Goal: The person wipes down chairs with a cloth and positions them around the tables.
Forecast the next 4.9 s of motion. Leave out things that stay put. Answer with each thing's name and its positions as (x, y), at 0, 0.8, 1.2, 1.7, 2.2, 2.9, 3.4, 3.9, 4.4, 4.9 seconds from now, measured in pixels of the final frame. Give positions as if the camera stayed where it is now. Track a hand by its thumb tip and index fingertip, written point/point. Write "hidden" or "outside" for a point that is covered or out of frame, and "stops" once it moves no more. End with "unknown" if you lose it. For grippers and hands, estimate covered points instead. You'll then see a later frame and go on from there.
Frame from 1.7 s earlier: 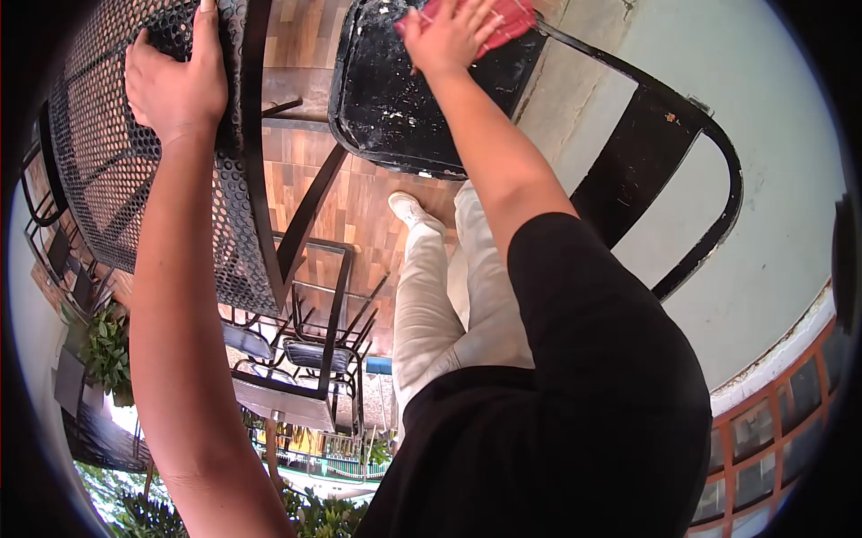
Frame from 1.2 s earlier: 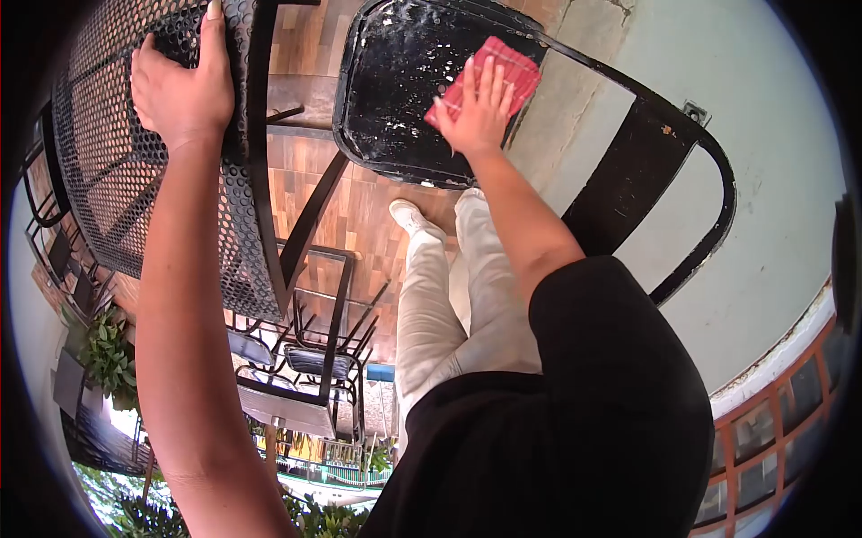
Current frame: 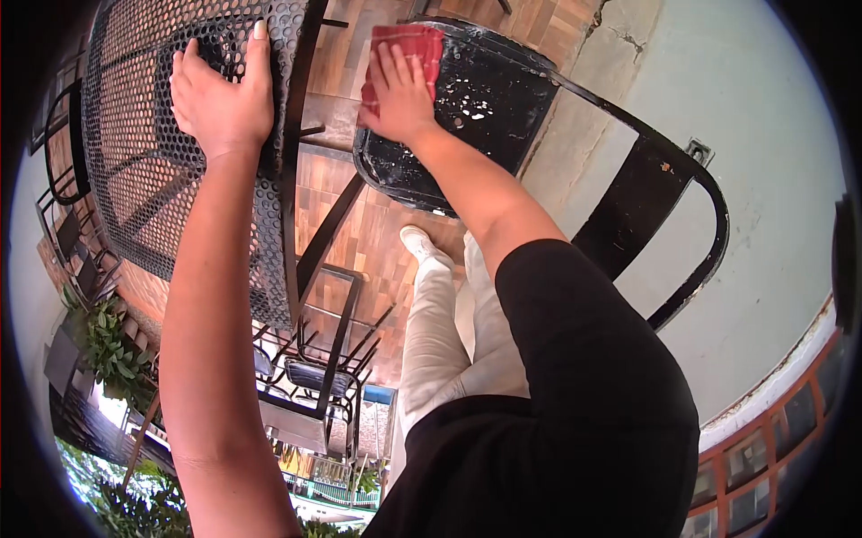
red checked cloth: (407, 65) (427, 77) (442, 169) (440, 238) (442, 186) (529, 87) (447, 173) (484, 74) (411, 167) (490, 55)
black metal chair with chipped paint: (478, 118) (478, 118) (478, 118) (478, 118) (482, 119) (479, 131) (476, 128) (481, 135) (479, 129) (482, 136)
right hand: (365, 105)/(385, 53) (376, 109)/(409, 64) (407, 206)/(421, 164) (666, 313)/(680, 312) (665, 291)/(647, 326) stops

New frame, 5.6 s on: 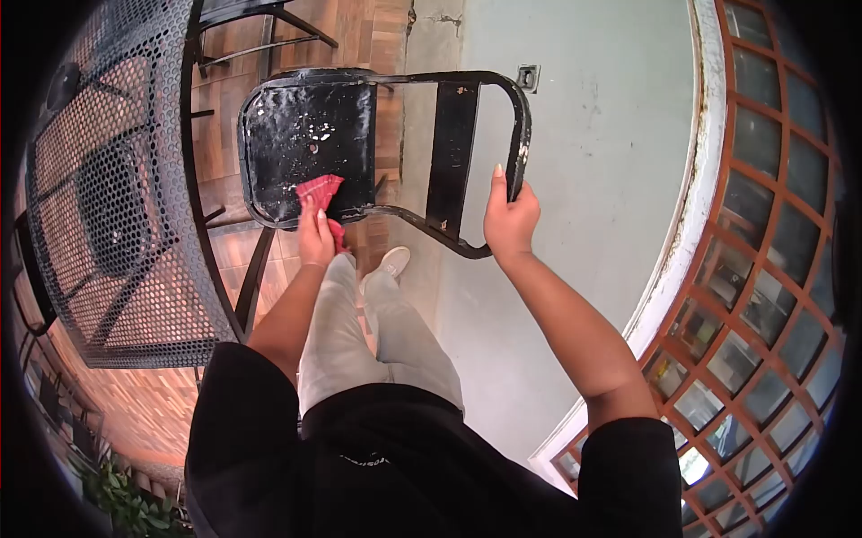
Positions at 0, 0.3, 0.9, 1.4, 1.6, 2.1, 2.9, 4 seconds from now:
red checked cloth: (322, 203) (433, 229) (448, 206) (441, 186) (443, 186) (459, 166) (456, 91) (442, 206)
black metal chair with chipped paint: (334, 148) (339, 155) (354, 153) (355, 151) (351, 147) (356, 131) (344, 134) (343, 149)
left hand: (320, 211)/(313, 196) (423, 200)/(423, 198) (464, 228)/(431, 189) (464, 190)/(405, 170) (472, 191)/(414, 178) (486, 171)/(427, 154) (480, 111)/(429, 83) (464, 215)/(412, 196)

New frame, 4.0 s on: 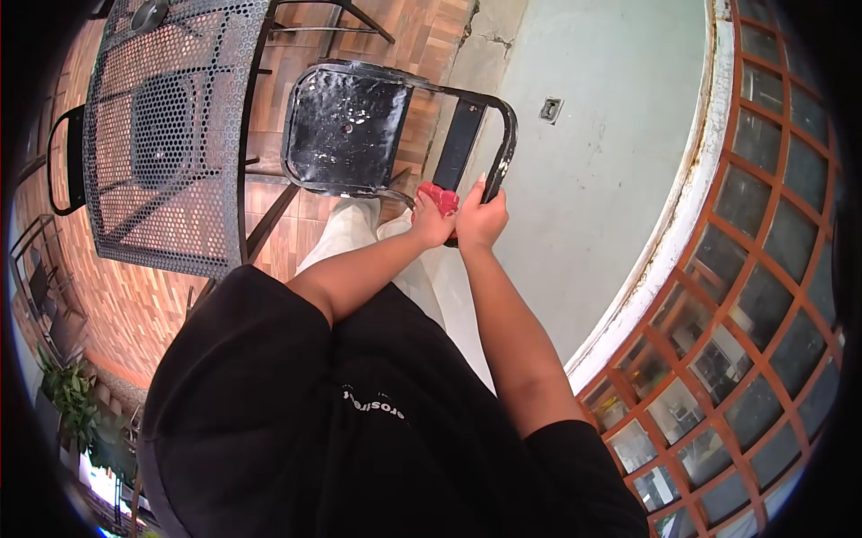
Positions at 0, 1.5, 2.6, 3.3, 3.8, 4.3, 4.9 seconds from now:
red checked cloth: (439, 200) (457, 174) (454, 170) (441, 201) (482, 113) (521, 119) (439, 187)
black metal chair with chipped paint: (366, 133) (375, 122) (371, 128) (360, 140) (381, 131) (391, 126) (383, 132)
left hand: (454, 212)/(417, 187) (466, 195)/(445, 150) (472, 182)/(436, 141) (457, 211)/(417, 186) (477, 76)/(457, 75) (533, 112)/(527, 123) (433, 154)/(441, 155)

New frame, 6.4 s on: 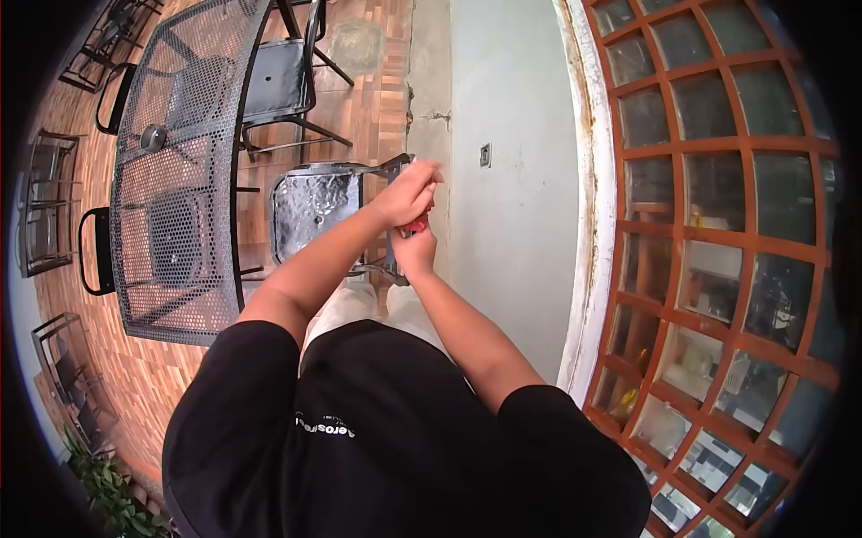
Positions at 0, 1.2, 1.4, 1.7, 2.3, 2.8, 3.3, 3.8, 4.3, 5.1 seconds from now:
red checked cloth: (416, 221) (425, 206) (422, 198) (416, 202) (406, 193) (407, 211) (410, 232) (401, 281) (415, 237) (405, 274)
left hand: (437, 185)/(442, 180) (426, 227)/(420, 215) (419, 216)/(411, 201) (414, 226)/(394, 223) (425, 249)/(405, 237) (414, 274)/(405, 268) (344, 277)/(339, 280) (233, 311)/(201, 312) unknown
right hand: (395, 226)/(408, 221) (437, 177)/(432, 172) (436, 190)/(433, 160) (419, 195)/(429, 182) (392, 187)/(421, 168) (398, 166)/(411, 179) (399, 194)/(418, 201) (395, 264)/(410, 266) (399, 199)/(422, 200) (419, 243)/(414, 252)

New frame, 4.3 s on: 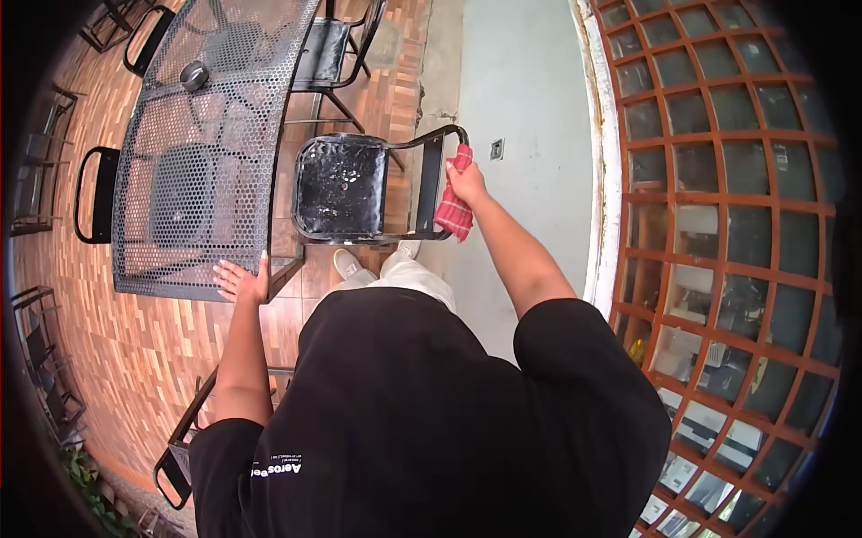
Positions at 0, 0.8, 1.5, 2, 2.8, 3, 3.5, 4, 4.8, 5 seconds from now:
red checked cloth: (455, 199) (446, 231) (462, 174) (444, 238) (464, 167) (464, 158) (459, 186) (449, 224) (428, 257) (448, 261)
right hand: (447, 163)/(464, 169) (465, 201)/(454, 213) (468, 132)/(458, 147) (468, 208)/(453, 218) (463, 128)/(454, 138) (452, 124)/(444, 129) (469, 148)/(460, 168) (451, 210)/(454, 216) (424, 253)/(432, 249) (448, 263)/(453, 258)

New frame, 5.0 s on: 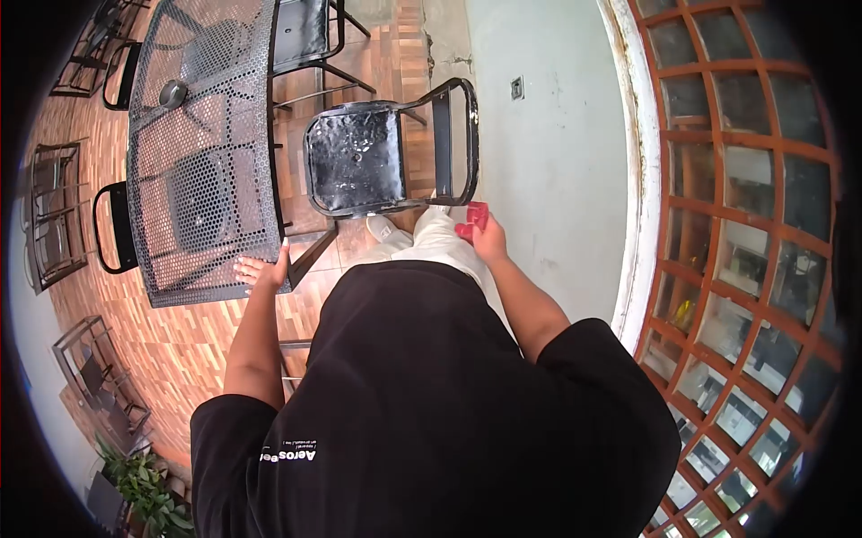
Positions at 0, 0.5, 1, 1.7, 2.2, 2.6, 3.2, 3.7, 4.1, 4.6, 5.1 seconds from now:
red checked cloth: (473, 221) (404, 198) (318, 292) (446, 362) (382, 349) (383, 361) (402, 329) (408, 317) (414, 324) (419, 330) (340, 322)
black metal chair with chipped paint: (374, 157) (374, 157) (371, 157) (369, 156) (351, 163) (326, 171) (305, 161) (298, 163) (296, 165) (299, 160) (279, 155)
left hand: (288, 243)/(240, 259) (423, 239)/(418, 193) (330, 288)/(327, 289) (447, 352)/(454, 349) (382, 339)/(387, 341) (379, 357)/(383, 354) (398, 319)/(407, 316) (405, 306)/(414, 302) (412, 313)/(421, 308) (431, 319)/(438, 316) (345, 309)/(347, 313)
right hand: (473, 222)/(478, 216) (398, 206)/(404, 201) (417, 177)/(418, 161) (421, 178)/(424, 163) (394, 192)/(399, 173) (354, 204)/(362, 183) (312, 192)/(321, 184) (303, 192)/(311, 184) (305, 198)/(313, 188) (310, 196)/(318, 183) (273, 165)/(280, 153)

